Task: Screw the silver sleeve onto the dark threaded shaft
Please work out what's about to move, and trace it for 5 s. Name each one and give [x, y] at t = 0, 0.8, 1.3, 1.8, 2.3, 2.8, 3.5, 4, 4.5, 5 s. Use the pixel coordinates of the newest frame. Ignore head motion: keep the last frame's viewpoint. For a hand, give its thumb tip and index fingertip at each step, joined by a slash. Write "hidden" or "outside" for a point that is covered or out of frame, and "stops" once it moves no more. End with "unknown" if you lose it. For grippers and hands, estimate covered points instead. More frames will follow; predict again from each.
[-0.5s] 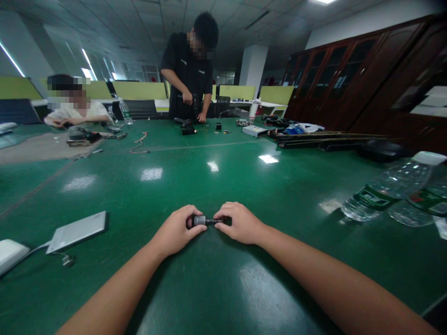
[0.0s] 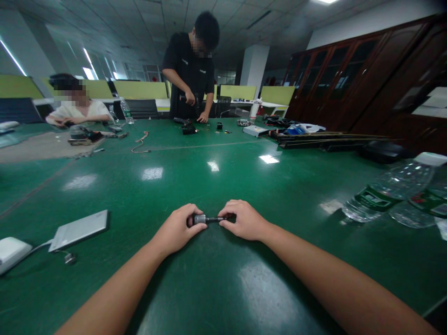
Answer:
right hand: [221, 223]/[218, 221] [214, 225]/[211, 221] [213, 229]/[208, 223] [214, 227]/[210, 224] [216, 228]/[211, 224] [216, 227]/[212, 223] [218, 227]/[217, 223] [220, 226]/[220, 223] [226, 216]/[225, 215] [216, 227]/[211, 221]

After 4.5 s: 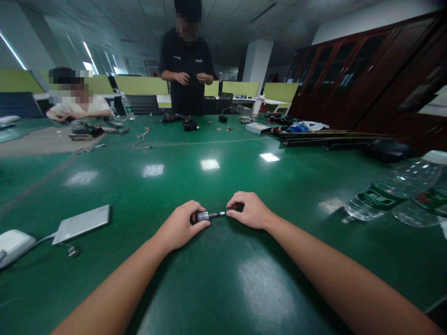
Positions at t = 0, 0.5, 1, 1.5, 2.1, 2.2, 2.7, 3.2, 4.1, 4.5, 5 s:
dark threaded shaft: [235, 207] [224, 216] [222, 218] [223, 218] [224, 217] [224, 218] [224, 217] [226, 216] [226, 216] [222, 218] [222, 218]
right hand: [228, 212]/[227, 211] [218, 222]/[213, 216] [215, 224]/[211, 220] [216, 224]/[213, 219] [217, 224]/[215, 220] [217, 224]/[215, 220] [218, 223]/[217, 219] [220, 221]/[219, 218] [221, 222]/[216, 217] [215, 222]/[211, 220] [214, 224]/[210, 221]

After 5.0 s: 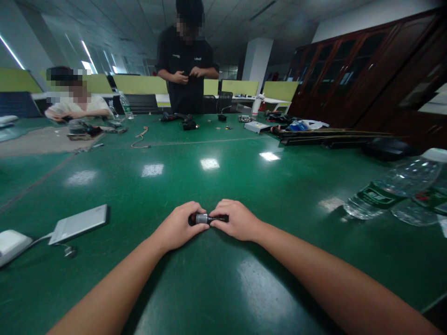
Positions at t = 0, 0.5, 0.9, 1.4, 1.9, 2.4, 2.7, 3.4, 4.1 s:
dark threaded shaft: [219, 218] [221, 218] [222, 218] [224, 217] [231, 212] [225, 216] stops
right hand: [211, 224]/[208, 221] [213, 224]/[210, 220] [214, 225]/[214, 221] [217, 222]/[218, 220] [225, 220]/[225, 217] [218, 222]/[215, 217] [217, 223]/[212, 220] [214, 225]/[211, 222] [215, 225]/[214, 219]

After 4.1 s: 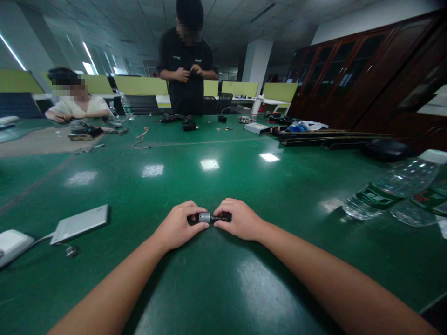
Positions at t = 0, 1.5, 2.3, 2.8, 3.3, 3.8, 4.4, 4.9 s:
dark threaded shaft: [222, 217] [226, 213] [221, 217] [222, 218] [224, 216] [226, 215] [229, 214] [232, 213]
right hand: [216, 225]/[214, 219] [220, 220]/[216, 213] [213, 223]/[209, 220] [215, 222]/[212, 219] [218, 220]/[216, 218] [220, 221]/[219, 218] [223, 218]/[223, 217] [226, 217]/[225, 215]

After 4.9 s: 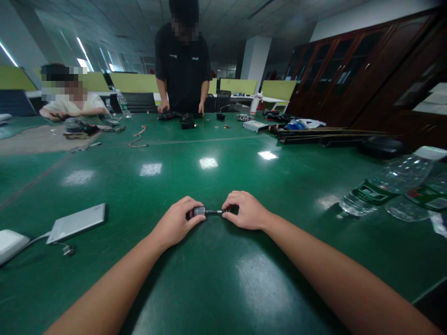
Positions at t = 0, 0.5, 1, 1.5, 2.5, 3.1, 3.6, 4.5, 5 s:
dark threaded shaft: [230, 210] [221, 215] [221, 215] [221, 215] [222, 215] [224, 214] [225, 214] [232, 205] [222, 213]
right hand: [224, 214]/[223, 213] [213, 221]/[210, 217] [212, 221]/[210, 218] [213, 221]/[211, 218] [216, 220]/[213, 217] [218, 219]/[216, 217] [219, 218]/[218, 215] [229, 210]/[226, 209] [214, 218]/[212, 217]

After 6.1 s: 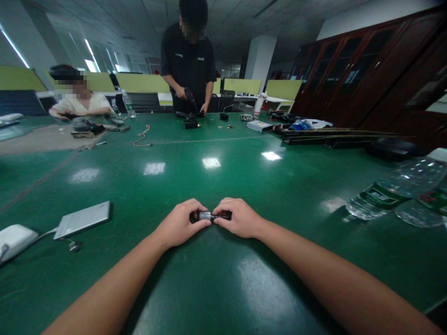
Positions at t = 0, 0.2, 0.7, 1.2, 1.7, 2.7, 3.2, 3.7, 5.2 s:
dark threaded shaft: [223, 216] [224, 216] [225, 216] [227, 215] [228, 215] [236, 207] [222, 217] stops
right hand: [215, 221]/[212, 218] [216, 221]/[212, 218] [219, 221]/[214, 218] [220, 221]/[217, 219] [222, 221]/[220, 218] [232, 213]/[229, 212] [211, 222]/[209, 220] [214, 223]/[210, 219] [217, 223]/[215, 219]

